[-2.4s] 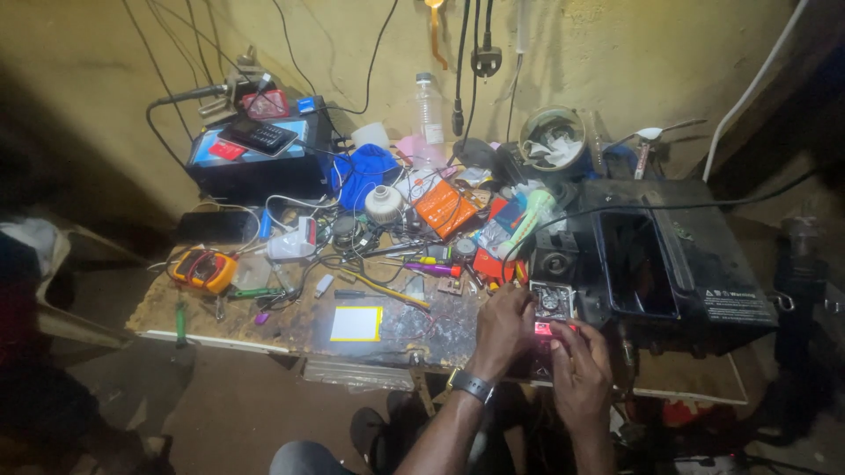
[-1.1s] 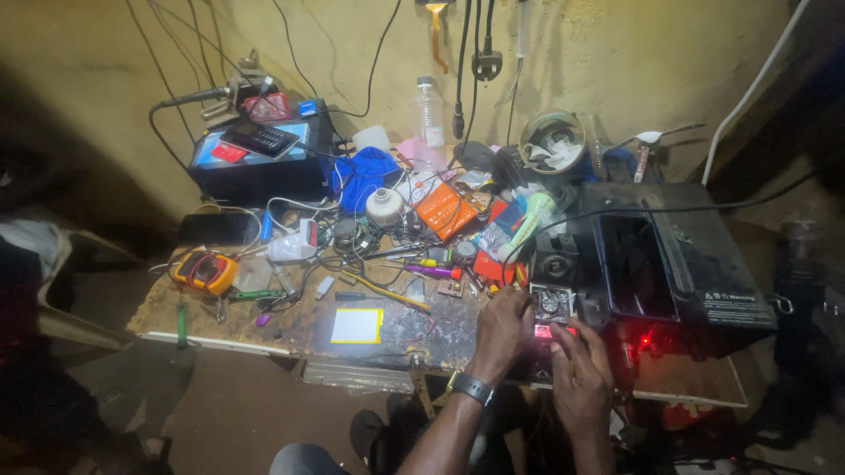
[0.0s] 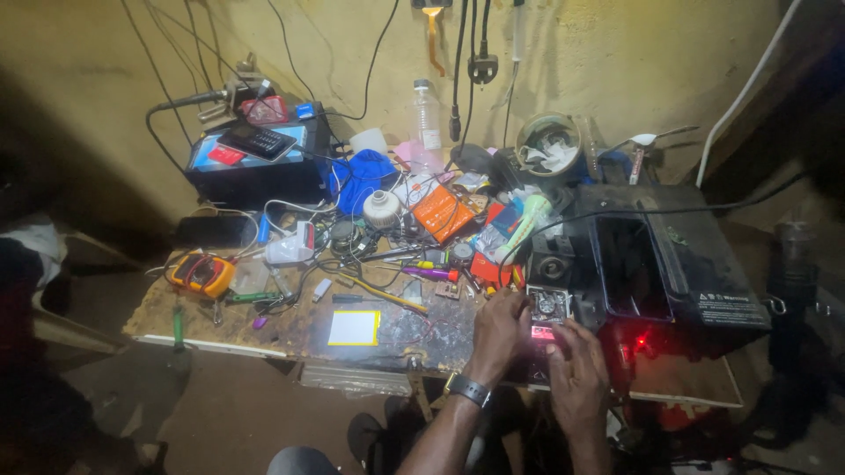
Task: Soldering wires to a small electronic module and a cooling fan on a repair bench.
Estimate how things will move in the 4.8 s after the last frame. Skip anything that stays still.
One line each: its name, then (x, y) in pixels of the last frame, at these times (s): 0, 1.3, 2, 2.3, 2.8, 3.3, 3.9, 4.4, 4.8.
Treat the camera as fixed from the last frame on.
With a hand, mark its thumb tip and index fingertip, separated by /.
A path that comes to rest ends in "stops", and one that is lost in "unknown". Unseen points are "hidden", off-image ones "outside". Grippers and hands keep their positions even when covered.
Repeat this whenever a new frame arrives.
right hand: (554, 348)/(554, 326) (556, 349)/(553, 328) (560, 351)/(553, 325) (559, 351)/(557, 329) (562, 357)/(568, 324) (564, 359)/(568, 333) (561, 359)/(569, 328) (569, 356)/(576, 327) (563, 352)/(574, 323)

